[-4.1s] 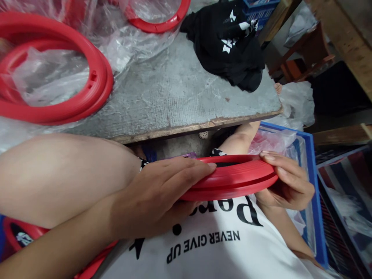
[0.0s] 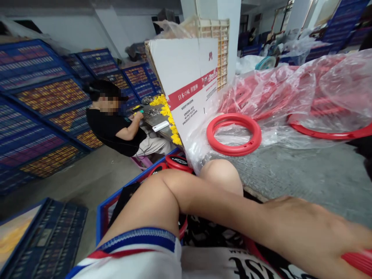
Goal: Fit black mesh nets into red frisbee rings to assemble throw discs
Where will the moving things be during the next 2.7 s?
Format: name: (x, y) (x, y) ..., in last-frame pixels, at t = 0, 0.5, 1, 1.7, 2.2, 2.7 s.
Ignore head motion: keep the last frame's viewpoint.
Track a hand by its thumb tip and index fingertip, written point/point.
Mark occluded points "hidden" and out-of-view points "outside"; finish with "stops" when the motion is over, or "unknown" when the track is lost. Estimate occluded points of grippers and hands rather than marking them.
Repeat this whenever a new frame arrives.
red throw disc with black mesh: hidden (320, 212) (347, 186) (335, 186) (326, 179) (363, 162)

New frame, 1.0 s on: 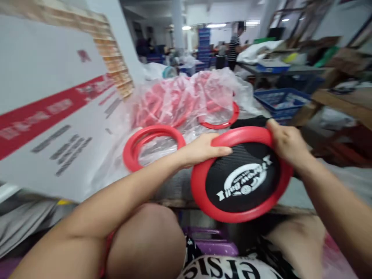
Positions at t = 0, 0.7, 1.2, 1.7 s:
red throw disc with black mesh: (242, 175) (237, 180) (232, 172) (241, 151)
left hand: (234, 152)/(231, 146) (229, 148)/(223, 149) (222, 149)/(216, 152) (215, 141)/(214, 140)
right hand: (267, 121)/(275, 142) (240, 124)/(254, 137) (276, 128)/(268, 146) (295, 116)/(279, 133)

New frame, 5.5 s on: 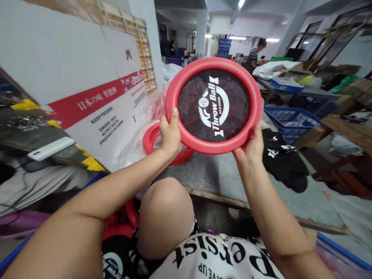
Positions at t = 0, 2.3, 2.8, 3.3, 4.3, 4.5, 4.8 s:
red throw disc with black mesh: (213, 105) hidden (120, 246) hidden hidden hidden hidden
red plastic ring: (169, 142) (171, 141) (218, 103) (228, 167) (217, 172) (219, 172) (220, 172)
black mesh net with white logo: (282, 153) (282, 153) (282, 153) (282, 153) (273, 144) (264, 143) (245, 141)
right hand: (265, 121)/(246, 118) (191, 162)/(187, 150) (228, 125)/(224, 121) (259, 173)/(251, 173) (276, 143)/(281, 142) unknown

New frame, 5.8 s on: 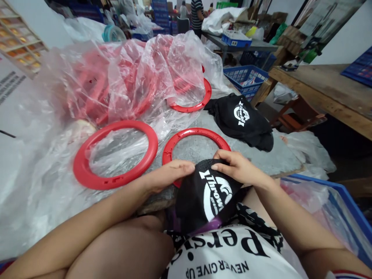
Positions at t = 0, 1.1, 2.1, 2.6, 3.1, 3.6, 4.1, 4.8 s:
red plastic ring: (197, 161) (197, 161) (197, 161) (195, 160) (196, 161) (203, 187) stops
black mesh net with white logo: (208, 194) (196, 157) (197, 160) (190, 153) (192, 151) (196, 167) stops
left hand: (198, 172)/(201, 179) (186, 137)/(187, 136) (187, 133)/(184, 134) (184, 132)/(182, 131) (184, 131)/(184, 132) (186, 151)/(187, 149) (189, 149)/(189, 150) (187, 147)/(188, 149)
right hand: (212, 169)/(217, 170) (195, 134)/(195, 134) (194, 132)/(195, 133) (187, 129)/(187, 131) (189, 129)/(190, 130) (194, 148)/(195, 149) stops

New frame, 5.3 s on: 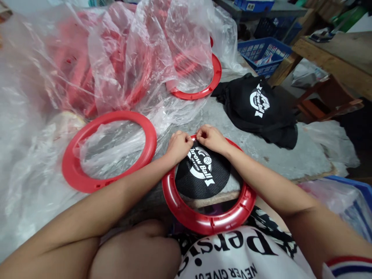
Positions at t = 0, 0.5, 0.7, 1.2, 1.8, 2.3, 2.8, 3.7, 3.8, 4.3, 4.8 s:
red plastic ring: (209, 184) (198, 162) (198, 162) (198, 163) (199, 161) (199, 161) (198, 161) (199, 164) (199, 164) (196, 165) (205, 166)
black mesh net with white logo: (202, 168) (196, 158) (194, 155) (196, 157) (199, 159) (199, 159) (199, 158) (202, 163) (201, 161) (200, 162) (207, 162)
left hand: (189, 139)/(190, 142) (189, 139)/(192, 140) (205, 179)/(205, 177) (205, 180)/(205, 183) (208, 193)/(210, 194) (210, 196)/(211, 198) (209, 196)/(213, 196) (199, 152)/(207, 148) (202, 140)/(210, 135) (217, 144)/(218, 147) (218, 140)/(217, 143)
right hand: (199, 136)/(197, 136) (214, 178)/(210, 176) (210, 177)/(210, 179) (213, 184)/(209, 175) (219, 188)/(221, 192) (220, 191)/(223, 194) (221, 191)/(225, 196) (220, 149)/(220, 150) (223, 147)/(222, 148) (225, 146)/(223, 146) (232, 147)/(230, 133)

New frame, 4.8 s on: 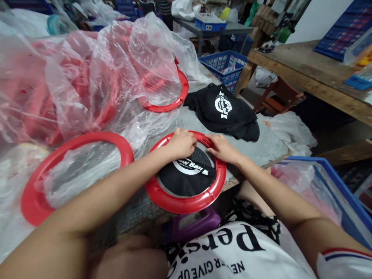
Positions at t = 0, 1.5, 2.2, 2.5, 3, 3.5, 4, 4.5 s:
red plastic ring: (185, 172) (197, 181) (197, 181) (198, 181) (183, 159) stops
black mesh net with white logo: (187, 168) (195, 168) (195, 168) (195, 167) (181, 154) (181, 155) (181, 155) (184, 156)
left hand: (193, 146)/(193, 149) (182, 143)/(182, 145) (180, 142)/(181, 144) (180, 141)/(180, 143) (177, 130)/(178, 128) (192, 178)/(190, 171) (192, 173)/(194, 175) (195, 183)/(197, 185)
right hand: (207, 150)/(204, 137) (188, 143)/(191, 142) (189, 141)/(191, 142) (188, 140)/(189, 140) (199, 167)/(199, 168) (195, 171)/(198, 172) (197, 173)/(198, 168) (203, 181)/(205, 183)

